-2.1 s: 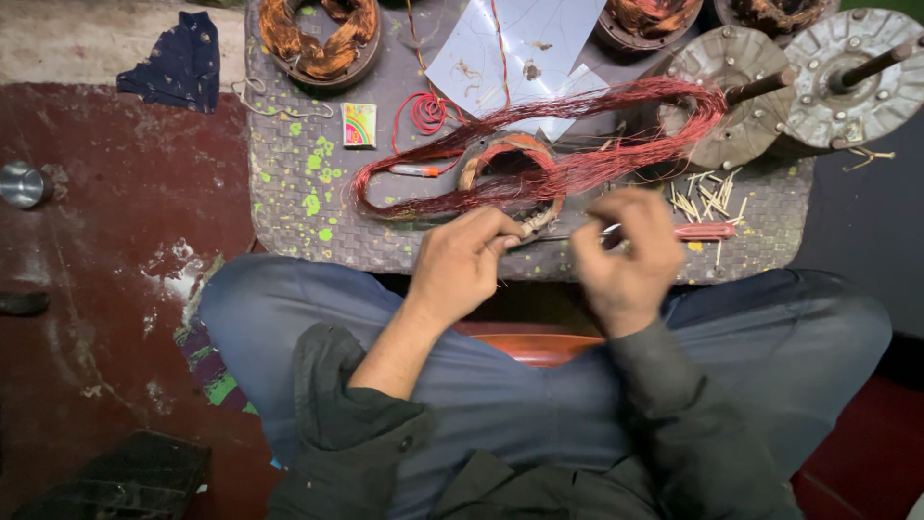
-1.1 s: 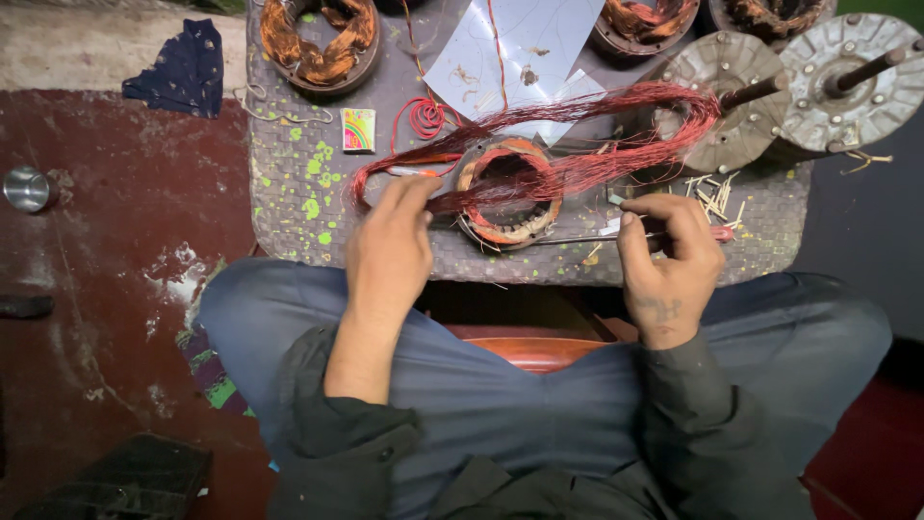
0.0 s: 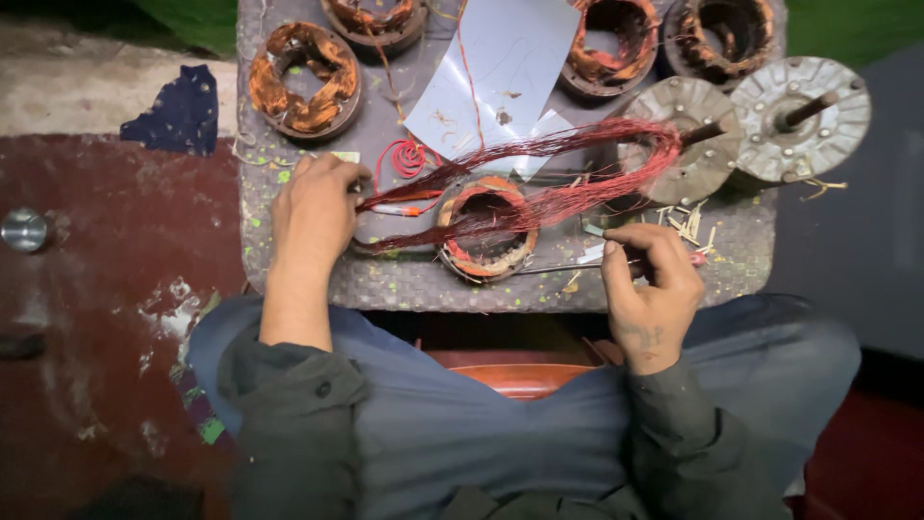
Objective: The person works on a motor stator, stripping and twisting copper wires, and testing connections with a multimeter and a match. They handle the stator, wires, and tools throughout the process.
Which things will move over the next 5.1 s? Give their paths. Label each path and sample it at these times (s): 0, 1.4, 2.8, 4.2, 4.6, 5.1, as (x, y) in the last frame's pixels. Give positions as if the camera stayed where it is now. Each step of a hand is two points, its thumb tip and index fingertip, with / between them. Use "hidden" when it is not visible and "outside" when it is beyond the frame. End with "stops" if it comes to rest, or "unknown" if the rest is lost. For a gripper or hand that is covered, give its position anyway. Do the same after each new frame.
red copper wire coil: (517, 185) (516, 219) (498, 205) (531, 181) stops
orange test probes with red lead: (404, 188) (409, 192) (144, 207) (571, 350) (628, 326) (618, 336)
left hand: (359, 198)/(365, 178) (405, 222)/(404, 199) (139, 228)/(84, 188) (569, 392)/(560, 380) (411, 369)/(442, 360) (320, 246)/(351, 226)
right hand: (612, 245)/(615, 234) (605, 213)/(587, 195) (586, 213)/(573, 190) (574, 359)/(556, 351) (673, 322)/(626, 299) (665, 327)/(627, 303)

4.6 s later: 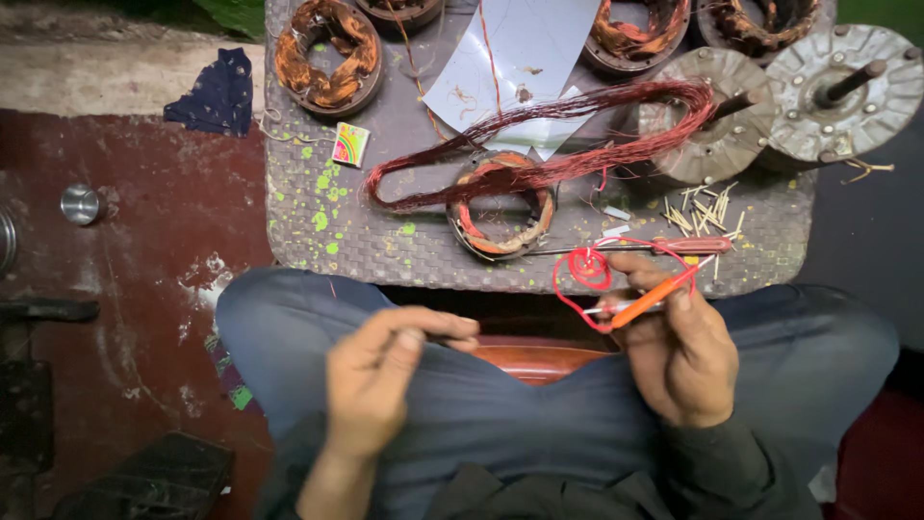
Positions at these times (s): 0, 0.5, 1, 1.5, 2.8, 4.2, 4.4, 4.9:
orange test probes with red lead: (635, 293) (625, 304) (617, 305) (656, 461) (569, 306) (560, 297) (561, 299) (557, 307)
left hand: (413, 328)/(444, 323) (326, 203)/(357, 186) (526, 379)/(529, 365) (539, 309)/(551, 245) (564, 322)/(558, 277) (527, 291)/(545, 264) (528, 294)/(545, 267) (523, 316)/(530, 292)
right hand: (685, 294)/(637, 271) (677, 300)/(640, 275) (671, 302)/(640, 291) (711, 453)/(686, 485) (580, 312)/(578, 276) (610, 281)/(608, 269) (612, 282)/(610, 269) (619, 279)/(602, 255)

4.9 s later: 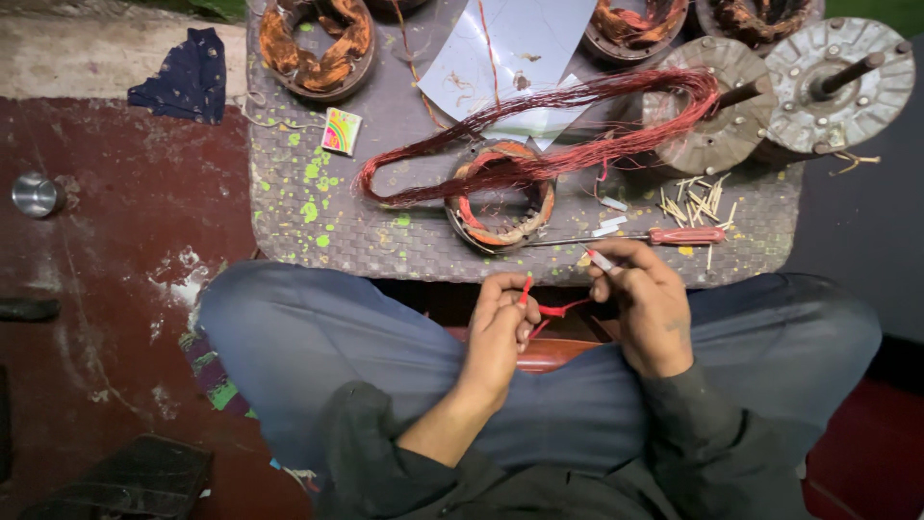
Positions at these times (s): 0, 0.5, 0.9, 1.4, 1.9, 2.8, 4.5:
orange test probes with red lead: (553, 299) (548, 311) (538, 310) (536, 308) (536, 307) (531, 306) (514, 309)
left hand: (518, 309)/(525, 284) (504, 293)/(520, 285) (487, 287)/(488, 274) (486, 289)/(480, 263) (494, 283)/(497, 271) (490, 281)/(495, 272) unknown
right hand: (616, 270)/(598, 246) (623, 258)/(612, 250) (605, 265)/(594, 258) (607, 266)/(597, 258) (600, 270)/(593, 259) (595, 270)/(588, 257) (539, 277)/(539, 264)

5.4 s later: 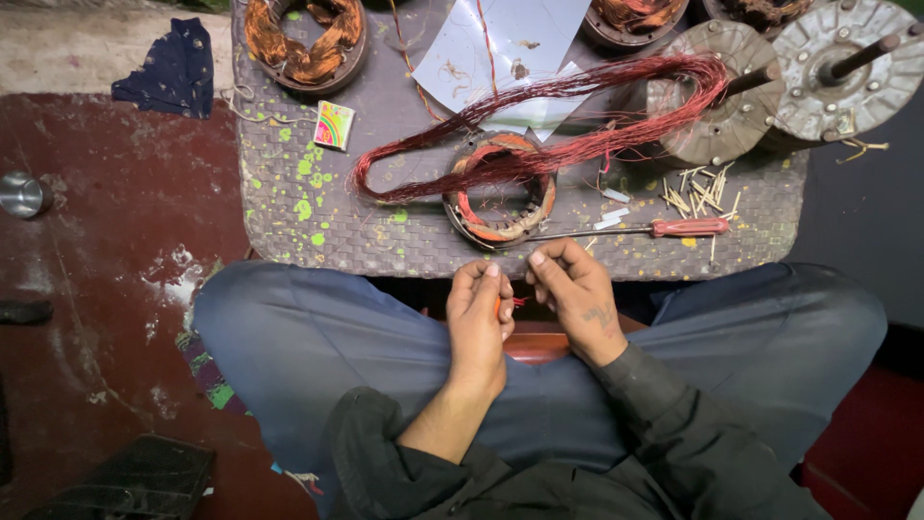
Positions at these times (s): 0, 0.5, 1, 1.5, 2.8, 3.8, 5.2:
right hand: (538, 259)/(534, 264) (539, 260)/(536, 265) (543, 261)/(535, 260) (542, 257)/(537, 264) (509, 255)/(508, 249) (544, 255)/(538, 259) (548, 229)/(547, 233)

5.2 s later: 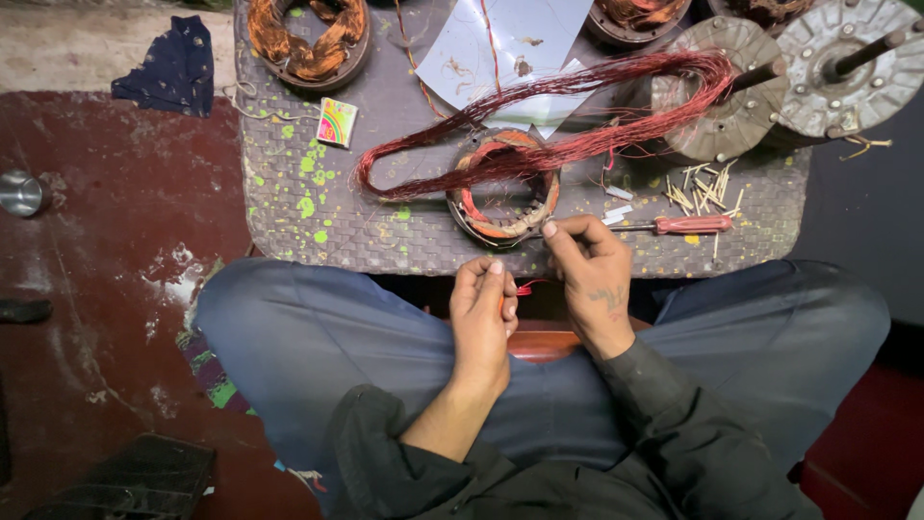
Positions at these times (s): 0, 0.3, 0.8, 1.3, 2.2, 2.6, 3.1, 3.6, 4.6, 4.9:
red copper wire coil: (546, 126) (546, 126) (546, 126) (546, 126) (546, 126) (546, 126) (536, 78) outside outside outside
orange test probes with red lead: (517, 292) (516, 293) (517, 293) (517, 293) (558, 315) (614, 262) (618, 240) (592, 203) (556, 214) (625, 177)
left hand: (496, 266)/(501, 266) (495, 266)/(499, 266) (493, 266)/(500, 266) (495, 264)/(501, 265) (558, 287)/(554, 278) (595, 242)/(572, 199) (484, 110)/(491, 87) (161, 42)/(235, 2) outside (414, 90)/(423, 85)
right hand: (549, 230)/(549, 234) (550, 230)/(549, 236) (552, 234)/(551, 238) (555, 234)/(557, 240) (563, 273)/(549, 270) (635, 240)/(615, 237) (648, 219)/(617, 219) (577, 212)/(587, 187) (540, 222)/(547, 208) (612, 195)/(602, 190)

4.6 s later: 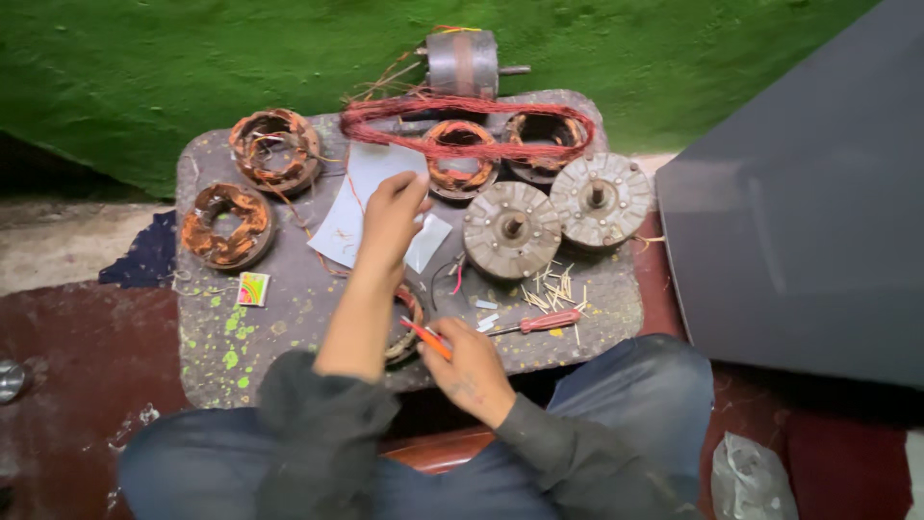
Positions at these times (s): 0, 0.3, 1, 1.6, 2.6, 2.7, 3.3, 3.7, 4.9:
orange test probes with red lead: (430, 339) (475, 306) (384, 217) (410, 218) (413, 237) stops
motor stator with copper windings: (393, 321) (393, 321) (382, 326) (382, 315) (370, 310) (370, 310) (370, 310) (371, 310) (365, 304)
left hand: (420, 182)/(422, 181) (307, 264)/(319, 257) (364, 308)/(352, 296) (344, 306)/(340, 287) (339, 355)/(380, 331) (318, 351)/(352, 330) (341, 331)/(339, 316) (352, 332)/(345, 289) (318, 297)/(314, 289)
right hand: (424, 347)/(432, 335) (474, 319)/(472, 315) (403, 232)/(385, 213) (410, 233)/(406, 214) (426, 326)/(417, 311) (443, 313)/(437, 304) (648, 269)/(627, 276) (721, 290)/(708, 305) (718, 289)/(695, 299)

